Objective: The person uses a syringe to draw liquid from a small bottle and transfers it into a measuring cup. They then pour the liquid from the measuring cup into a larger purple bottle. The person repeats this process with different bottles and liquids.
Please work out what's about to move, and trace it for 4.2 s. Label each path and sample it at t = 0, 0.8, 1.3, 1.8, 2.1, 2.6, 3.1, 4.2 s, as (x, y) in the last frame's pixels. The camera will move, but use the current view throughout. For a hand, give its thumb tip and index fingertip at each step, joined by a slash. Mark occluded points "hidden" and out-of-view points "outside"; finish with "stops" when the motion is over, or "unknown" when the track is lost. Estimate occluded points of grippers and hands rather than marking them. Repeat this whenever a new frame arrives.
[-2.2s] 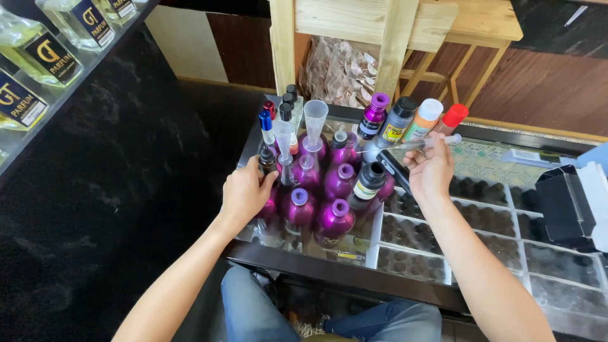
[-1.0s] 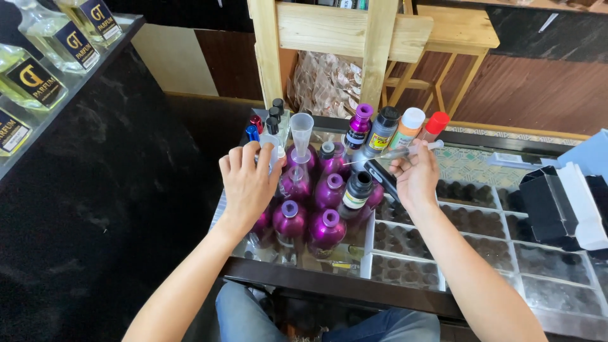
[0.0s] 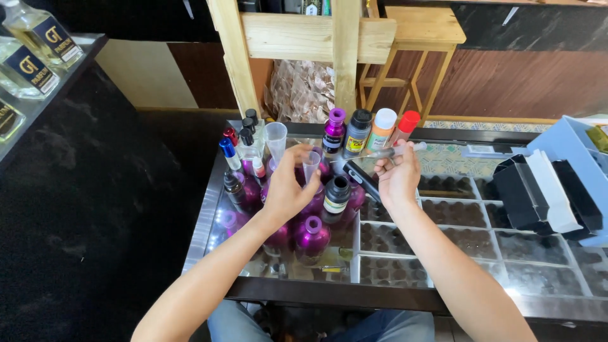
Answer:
small clear conical measuring cup: (310, 167) (313, 178) (307, 185) stops
left hand: (317, 171)/(308, 157) (309, 169)/(323, 166) stops
right hand: (411, 144)/(400, 143) (407, 144)/(397, 143) (401, 142)/(405, 142) (395, 142)/(422, 139) (400, 142)/(421, 140) stops

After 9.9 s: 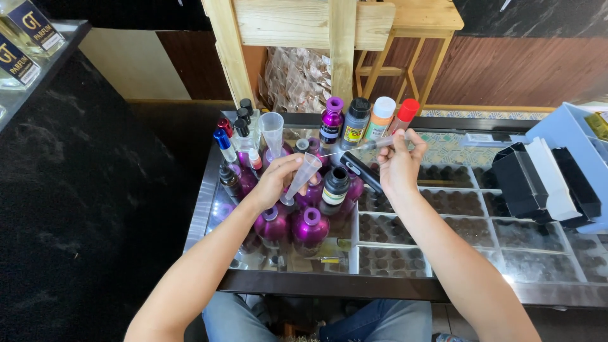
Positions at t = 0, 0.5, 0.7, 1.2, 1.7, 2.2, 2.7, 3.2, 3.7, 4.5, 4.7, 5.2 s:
small clear conical measuring cup: (301, 177) (303, 177) (303, 177) (301, 178) (301, 179) (303, 178) (304, 177) (311, 162) (312, 160) (305, 145) stops
left hand: (300, 159)/(318, 162) (303, 163)/(318, 163) (303, 162)/(317, 163) (303, 159)/(319, 159) (303, 159)/(319, 159) (303, 160)/(319, 163) (306, 163)/(320, 163) (306, 158)/(318, 145) (302, 157)/(318, 145) (304, 167)/(301, 164) (304, 167)/(300, 163) (337, 192)/(343, 164)

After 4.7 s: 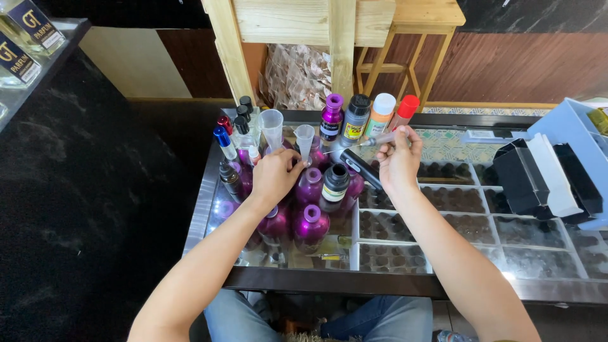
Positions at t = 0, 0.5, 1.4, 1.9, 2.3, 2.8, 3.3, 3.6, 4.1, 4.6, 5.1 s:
clear plastic syringe: (382, 139) (383, 139) (390, 139) (383, 148) (376, 155) (374, 151) (376, 155) (375, 151) (377, 156) (376, 137) (388, 141)
left hand: (304, 164)/(299, 160) (336, 190)/(343, 161) (324, 188)/(335, 181) (338, 191)/(347, 182) (341, 191)/(346, 185) (336, 188)/(345, 183) (338, 190)/(346, 185) (336, 187)/(345, 183) (337, 190)/(345, 185) (334, 187)/(345, 182) (329, 184)/(341, 173)
right hand: (402, 126)/(405, 129) (405, 127)/(407, 130) (411, 123)/(403, 118) (406, 127)/(392, 123) (393, 127)/(384, 129) (392, 124)/(381, 119) (403, 126)/(390, 133) (397, 125)/(386, 123) (408, 127)/(394, 132) (383, 127)/(386, 115) (408, 125)/(398, 125)

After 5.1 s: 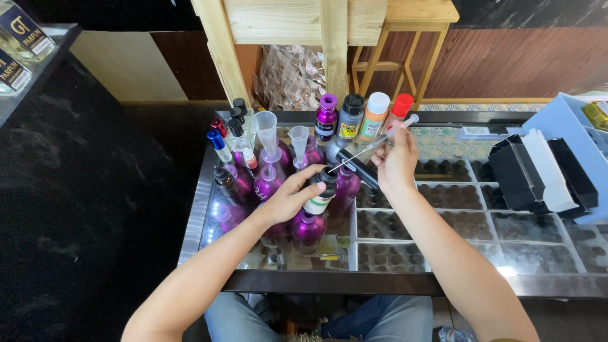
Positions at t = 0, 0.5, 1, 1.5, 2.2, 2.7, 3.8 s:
small clear conical measuring cup: (299, 144) (299, 144) (299, 144) (299, 144) (299, 144) (300, 145) (305, 155)
left hand: (324, 184)/(336, 172) (329, 186)/(339, 166) (330, 190)/(340, 167) (325, 183)/(338, 165) (300, 170)/(292, 165) (300, 167)/(297, 160) (308, 161)/(309, 138)

